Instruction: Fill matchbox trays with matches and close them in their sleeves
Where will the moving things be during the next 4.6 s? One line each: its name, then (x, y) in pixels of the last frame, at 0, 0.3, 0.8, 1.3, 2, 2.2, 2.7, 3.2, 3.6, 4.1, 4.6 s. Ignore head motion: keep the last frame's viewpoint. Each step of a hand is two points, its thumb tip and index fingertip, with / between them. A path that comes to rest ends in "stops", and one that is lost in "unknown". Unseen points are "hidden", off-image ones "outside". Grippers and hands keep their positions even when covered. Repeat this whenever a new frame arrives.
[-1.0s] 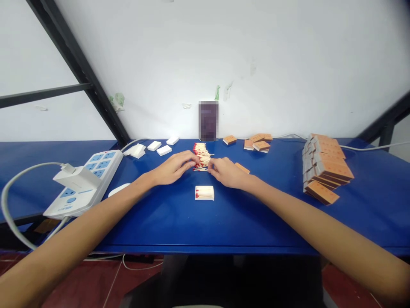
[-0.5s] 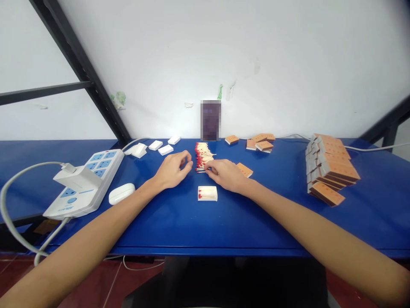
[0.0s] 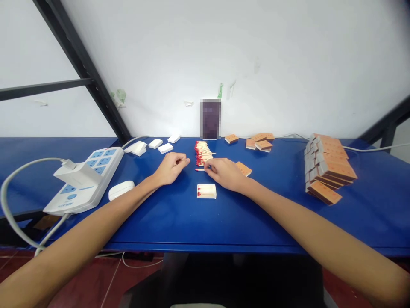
left hand: (191, 159)/(178, 167) (196, 169)/(197, 172) (193, 166)/(198, 167) (193, 166)/(195, 166) (194, 169)/(196, 169) (193, 165)/(193, 167) (194, 173)/(192, 170) (195, 171)/(194, 172) (194, 170)/(195, 171) (195, 169)/(195, 168) (193, 171)/(196, 167)
right hand: (208, 169)/(207, 172) (209, 171)/(207, 173) (210, 165)/(208, 167) (211, 164)/(208, 160) (208, 163)/(209, 166) (207, 166)/(208, 168) (216, 166)/(213, 166) (213, 171)/(213, 174) (211, 173)/(210, 172) (211, 169)/(210, 172) (210, 173)/(209, 175)

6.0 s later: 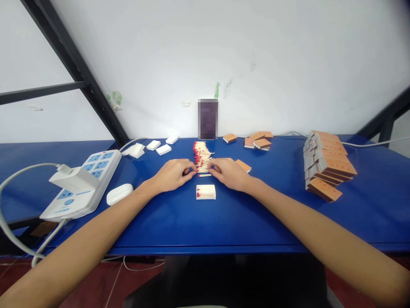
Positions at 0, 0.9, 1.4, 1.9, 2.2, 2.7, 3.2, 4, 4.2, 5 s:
left hand: (194, 173)/(195, 174) (193, 172)/(192, 174) (194, 164)/(179, 176) (194, 170)/(193, 172) (192, 173)/(194, 175) (194, 174)/(195, 176) (197, 174)/(198, 176) (194, 171)/(197, 171) stops

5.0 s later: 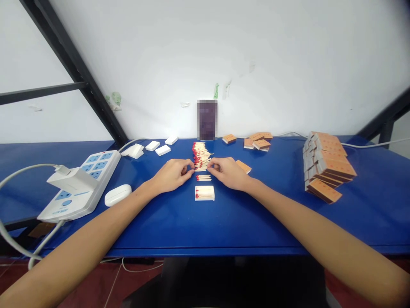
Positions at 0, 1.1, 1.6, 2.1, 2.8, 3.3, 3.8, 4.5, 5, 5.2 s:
left hand: (193, 172)/(194, 171) (193, 175)/(195, 176) (193, 172)/(196, 171) (194, 173)/(197, 172) (196, 176)/(198, 176) (201, 178)/(199, 175) (201, 176)/(199, 174) stops
right hand: (209, 169)/(208, 172) (211, 172)/(209, 174) (210, 170)/(209, 174) (210, 173)/(207, 175) (206, 178)/(206, 180) (205, 175)/(204, 179) stops

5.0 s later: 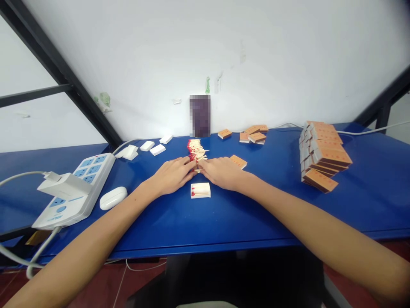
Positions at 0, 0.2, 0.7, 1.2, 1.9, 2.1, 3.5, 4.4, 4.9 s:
small bunch of red-tipped matches: (197, 171) (197, 171) (197, 172) (196, 174) (198, 185) (198, 184) (203, 187) stops
left hand: (196, 172)/(193, 171) (197, 172)/(192, 173) (197, 173)/(193, 174) (196, 178)/(190, 181) (189, 183)/(194, 179) (191, 183)/(196, 181) (190, 169)/(188, 172) (189, 172)/(193, 166) (189, 172)/(195, 168)
right hand: (200, 170)/(201, 169) (200, 171)/(203, 168) (200, 172)/(204, 172) (202, 175)/(204, 178) (208, 187)/(208, 193) (208, 185)/(208, 191) (207, 195)/(208, 185) (206, 167)/(202, 167) (206, 164)/(206, 169)

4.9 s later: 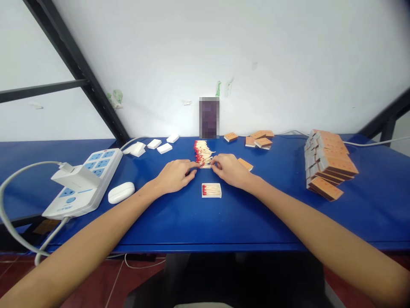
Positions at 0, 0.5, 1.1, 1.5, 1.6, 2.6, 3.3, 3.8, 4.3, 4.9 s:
left hand: (196, 171)/(201, 168) (197, 170)/(196, 171) (192, 173)/(192, 173) (200, 174)/(200, 175) (200, 173)/(199, 174) (196, 170)/(201, 170) stops
right hand: (213, 165)/(212, 169) (215, 166)/(214, 169) (217, 166)/(215, 169) (212, 168)/(212, 171) (211, 168)/(211, 171) (211, 163)/(206, 163) (208, 165)/(211, 169) (206, 165)/(208, 167) (205, 166)/(206, 168) (214, 166)/(213, 168)

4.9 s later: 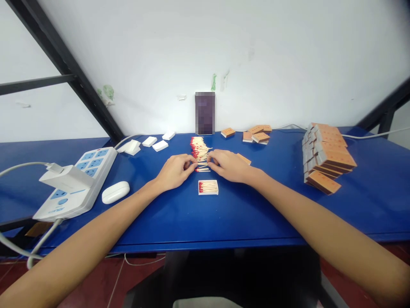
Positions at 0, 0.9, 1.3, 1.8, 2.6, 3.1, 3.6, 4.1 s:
left hand: (198, 164)/(196, 167) (194, 167)/(199, 167) (193, 172)/(203, 169) (194, 168)/(199, 169) (193, 170)/(201, 169) (188, 162)/(193, 161) (191, 164)/(194, 162) (190, 166)/(198, 164)
right hand: (210, 163)/(210, 165) (211, 160)/(211, 164) (211, 159)/(209, 162) (209, 165)/(210, 171) (212, 164)/(207, 167) (210, 167)/(202, 167) (208, 166)/(202, 165) (213, 163)/(203, 161)

